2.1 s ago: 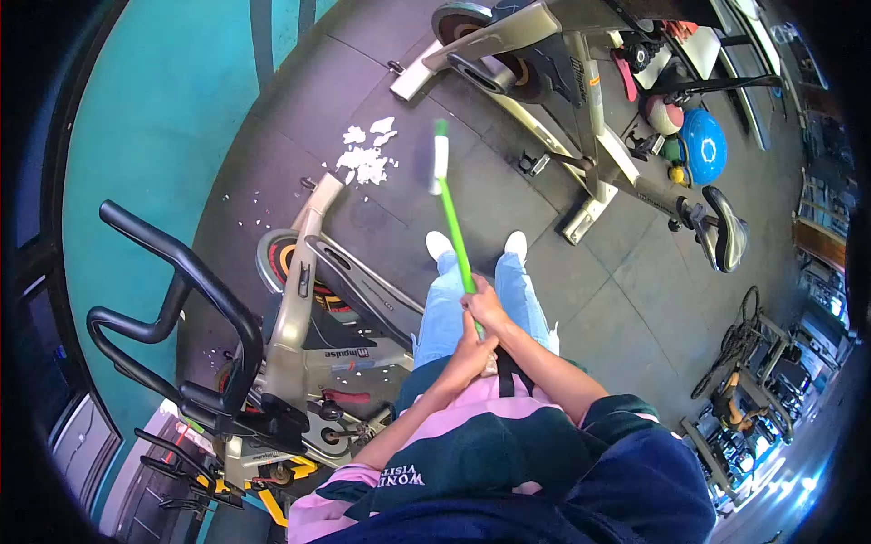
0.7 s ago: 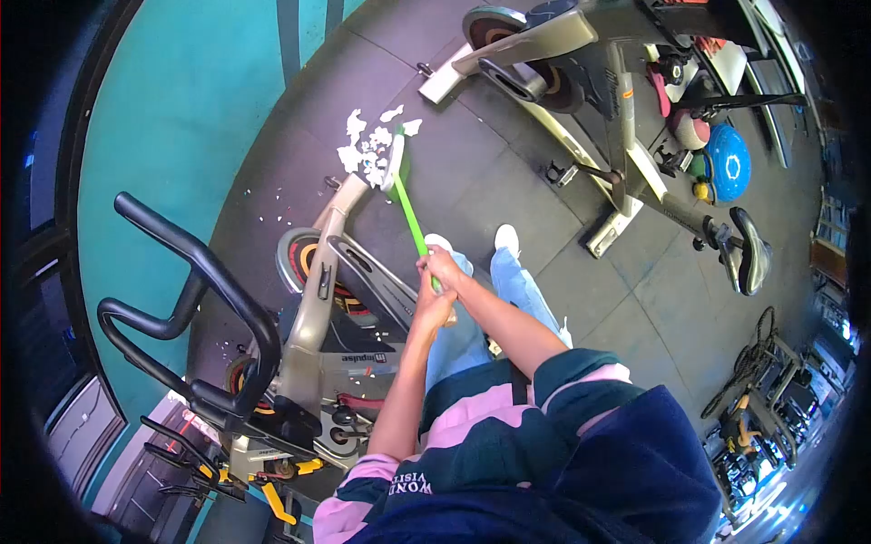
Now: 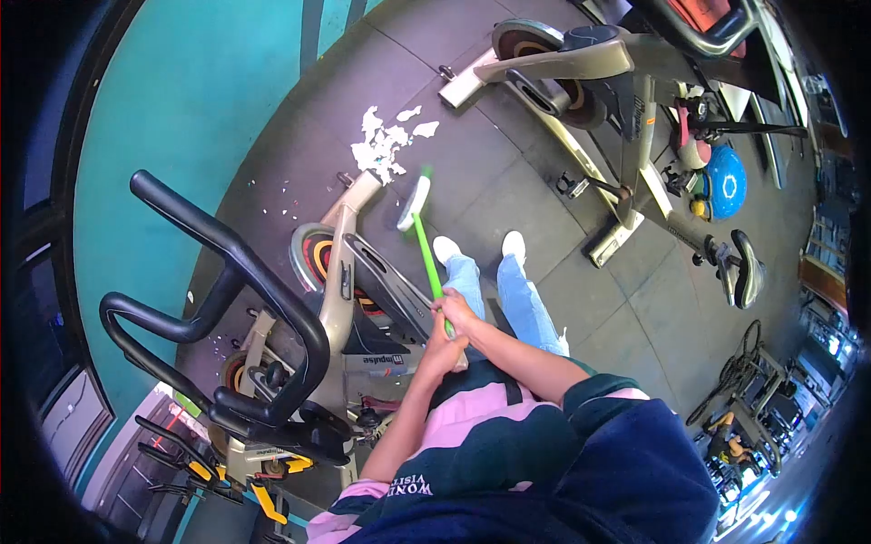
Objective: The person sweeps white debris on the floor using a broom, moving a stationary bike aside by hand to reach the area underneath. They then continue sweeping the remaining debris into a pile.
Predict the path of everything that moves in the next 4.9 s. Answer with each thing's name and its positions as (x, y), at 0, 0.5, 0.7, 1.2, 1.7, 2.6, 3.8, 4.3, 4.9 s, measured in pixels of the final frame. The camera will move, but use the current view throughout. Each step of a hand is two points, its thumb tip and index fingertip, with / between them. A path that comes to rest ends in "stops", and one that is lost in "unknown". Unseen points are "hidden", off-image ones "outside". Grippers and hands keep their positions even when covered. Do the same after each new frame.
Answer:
green broom with white head: (425, 249) (411, 220) (427, 228) (399, 188) (397, 211) (449, 192) (461, 154) (525, 143) (465, 158)
pile of white paper scraps: (382, 144) (374, 148) (372, 149) (363, 142) stops
left hand: (465, 338)/(451, 308) (460, 331)/(441, 299) (472, 354)/(446, 319) (448, 295)/(421, 261) (437, 295)/(416, 263) (480, 259)/(473, 241) (552, 241)/(534, 220) (550, 184)/(556, 188) (549, 247)/(529, 224)
right hand: (432, 305)/(432, 295) (428, 291)/(430, 272) (439, 311)/(443, 290) (410, 250)/(414, 230) (407, 259)/(412, 240) (462, 235)/(464, 228) (519, 217)/(515, 191) (535, 175)/(540, 178) (512, 220)/(510, 196)

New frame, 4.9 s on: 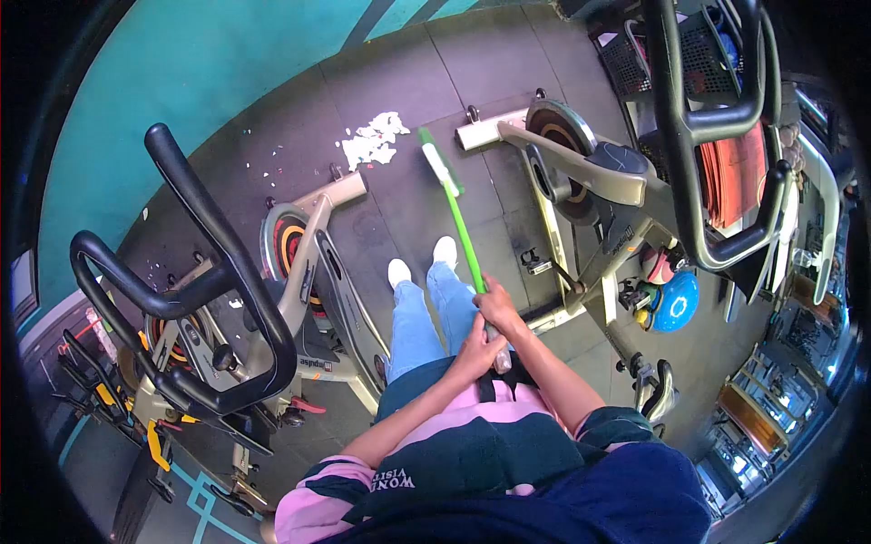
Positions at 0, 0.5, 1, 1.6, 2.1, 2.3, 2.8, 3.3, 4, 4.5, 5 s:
green broom with white head: (461, 228) (403, 203) (409, 207) (350, 177) (364, 176) (342, 165) (360, 177) (346, 181) (363, 170) (337, 170) (353, 165)
pile of white paper scraps: (374, 141) (374, 141) (374, 141) (322, 123) (298, 119) (295, 116) (294, 116) (294, 116) (294, 116) (284, 117) (292, 115)
left hand: (501, 337)/(492, 310) (432, 272)/(423, 248) (434, 311)/(415, 274) (404, 298)/(373, 263) (396, 262)/(379, 237) (388, 267)/(361, 238) (394, 270)/(375, 246) (371, 287)/(356, 256) (383, 284)/(373, 252) (386, 286)/(356, 253) (404, 268)/(382, 242)
right hand: (478, 297)/(484, 274) (406, 242)/(410, 228) (411, 269)/(422, 247) (367, 257)/(376, 231) (374, 232)/(382, 212) (355, 231)/(366, 207) (369, 237)/(378, 216) (359, 252)/(370, 224) (371, 244)/(388, 215) (353, 247)/(364, 220) (375, 233)/(381, 213)

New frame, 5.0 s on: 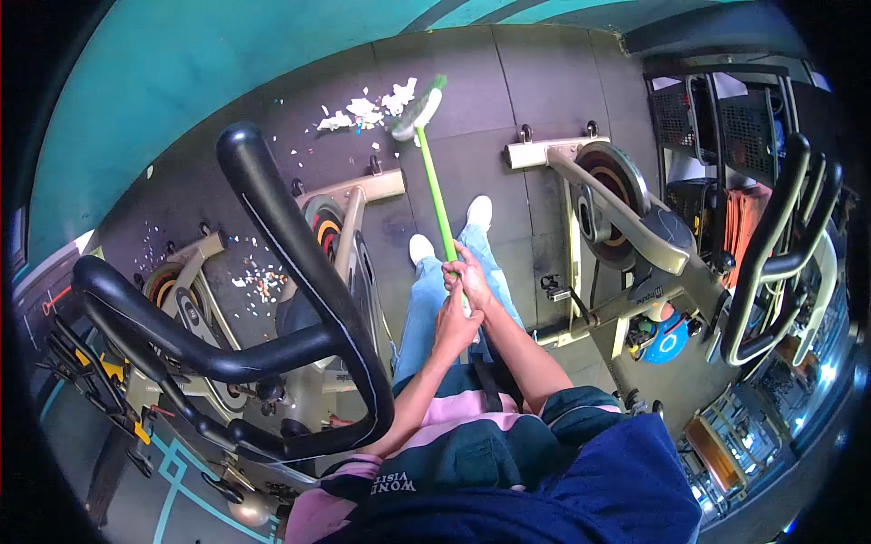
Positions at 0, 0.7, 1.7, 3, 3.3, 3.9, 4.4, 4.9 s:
green broom with white head: (434, 188) (443, 190) (450, 184) (434, 147) (481, 164) (465, 164) (443, 162) (457, 178)
pile of white paper scraps: (369, 110) (377, 104) (376, 101) (377, 91) (378, 87) (378, 87) (378, 87) (361, 105)
left hand: (480, 312)/(457, 279) (496, 302)/(469, 270) (513, 318)/(478, 284) (504, 261)/(475, 231) (532, 283)/(516, 259) (535, 294)/(500, 262) (519, 266)/(485, 245) (524, 269)/(489, 241)
right hand: (449, 267)/(451, 242) (459, 263)/(465, 237) (470, 275)/(473, 244) (463, 221)/(466, 189) (497, 242)/(503, 211) (493, 252)/(495, 223) (474, 233)/(470, 208) (475, 240)/(471, 220)

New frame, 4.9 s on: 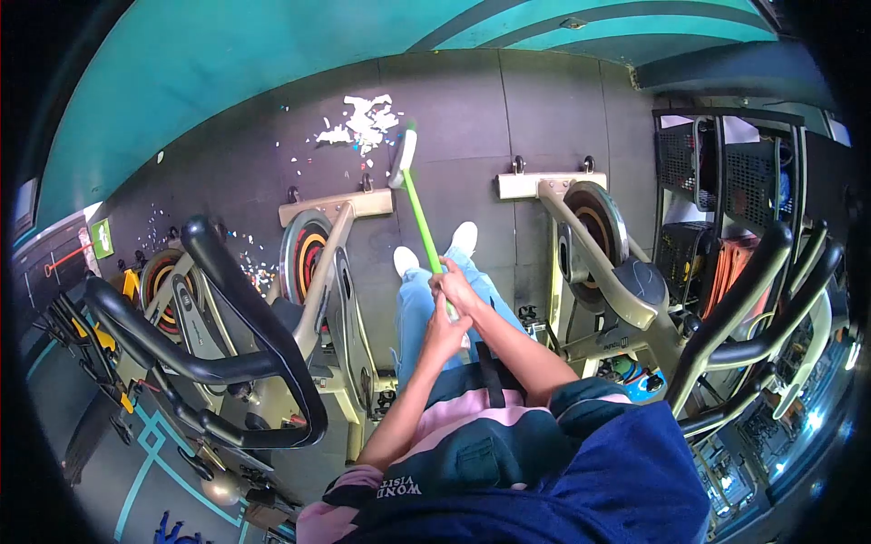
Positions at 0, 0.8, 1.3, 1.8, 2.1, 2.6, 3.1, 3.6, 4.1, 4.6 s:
green broom with white head: (421, 220) (385, 193) (402, 188) (364, 186) (433, 188) (373, 178) (451, 147) (522, 103) (394, 95) (383, 71)
left hand: (469, 316)/(442, 284) (420, 286)/(405, 262) (439, 310)/(424, 281) (429, 296)/(403, 268) (450, 323)/(432, 284) (397, 264)/(385, 247) (455, 235)/(442, 213) (518, 171)/(518, 181) (388, 142)/(392, 141) (409, 146)/(389, 138)
right hand: (431, 280)/(434, 258) (395, 251)/(404, 231) (414, 262)/(427, 232) (394, 259)/(403, 237) (452, 271)/(468, 244) (383, 221)/(388, 214) (440, 176)/(441, 180) (503, 144)/(515, 142) (384, 138)/(393, 132) (384, 126)/(403, 104)

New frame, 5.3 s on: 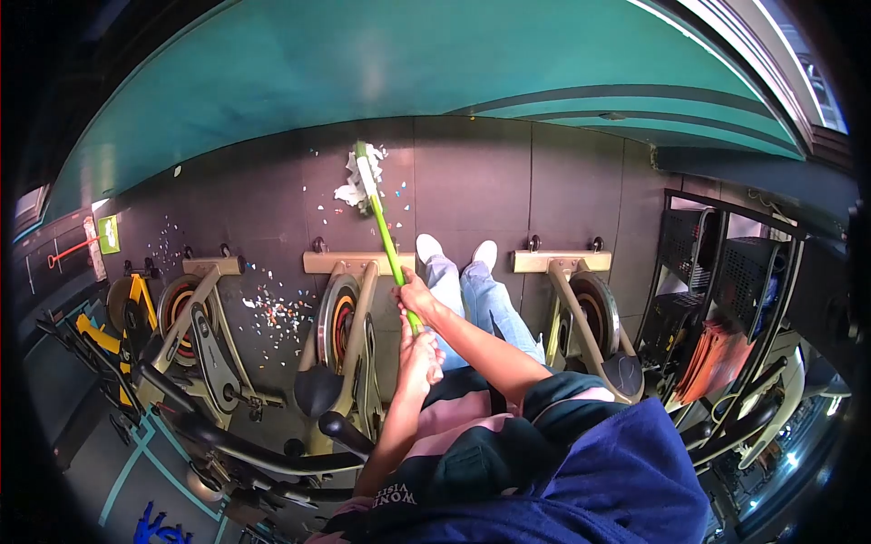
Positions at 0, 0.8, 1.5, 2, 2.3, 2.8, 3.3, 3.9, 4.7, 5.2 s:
green broom with white head: (386, 238) (387, 246) (416, 252) (481, 226) (544, 191) (436, 181) (506, 185) (428, 191) (409, 196) (388, 221)
left hand: (433, 335)/(406, 313) (436, 338)/(410, 318) (446, 339)/(427, 318) (507, 333)/(481, 307) (553, 256)/(549, 249) (484, 262)/(470, 245) (522, 269)/(519, 251) (484, 296)/(455, 282) (462, 304)/(428, 283) (430, 305)/(405, 285)
right hand: (394, 291)/(403, 266) (398, 298)/(405, 275) (419, 301)/(426, 280) (480, 278)/(493, 252) (532, 220)/(547, 211) (451, 230)/(458, 205) (505, 227)/(515, 209) (451, 252)/(453, 218) (429, 256)/(434, 223) (401, 273)/(404, 249)

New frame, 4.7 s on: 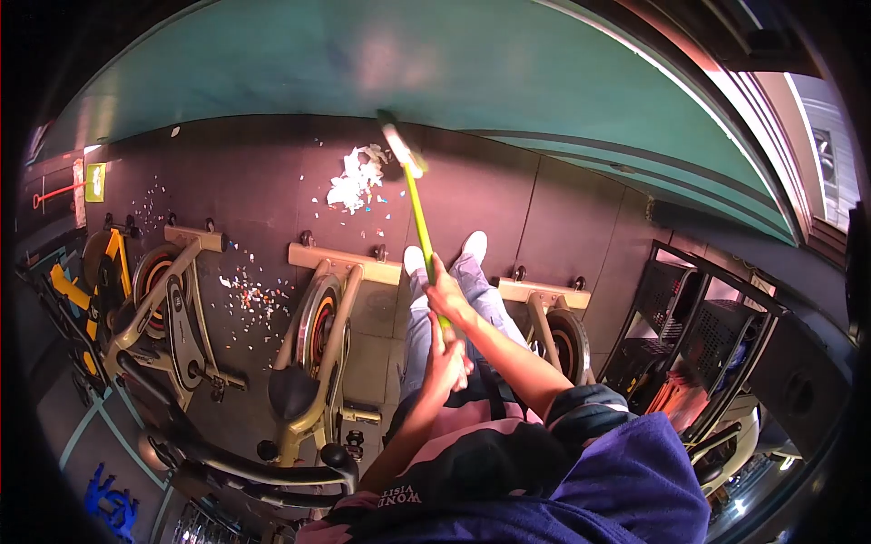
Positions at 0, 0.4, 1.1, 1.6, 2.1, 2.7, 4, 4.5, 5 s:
green broom with white head: (421, 224) (393, 243) (397, 242) (406, 245) (364, 238) (363, 252) (388, 224) (385, 186) (370, 170)
pile of white paper scraps: (357, 178) (351, 179) (331, 181) (331, 181) (329, 181) (327, 181) (312, 176) stops
left hand: (458, 343)/(427, 316) (425, 337)/(401, 312) (427, 343)/(402, 311) (445, 375)/(417, 340) (424, 349)/(390, 320) (411, 357)/(383, 326) (406, 316)/(427, 309) (454, 292)/(455, 274) (427, 257)/(422, 241)
right hand: (429, 286)/(438, 254) (397, 295)/(402, 271) (397, 288)/(410, 266) (409, 315)/(421, 284) (378, 297)/(384, 267) (378, 305)/(387, 281) (398, 255)/(408, 236) (423, 236)/(418, 202) (402, 207)/(399, 178)

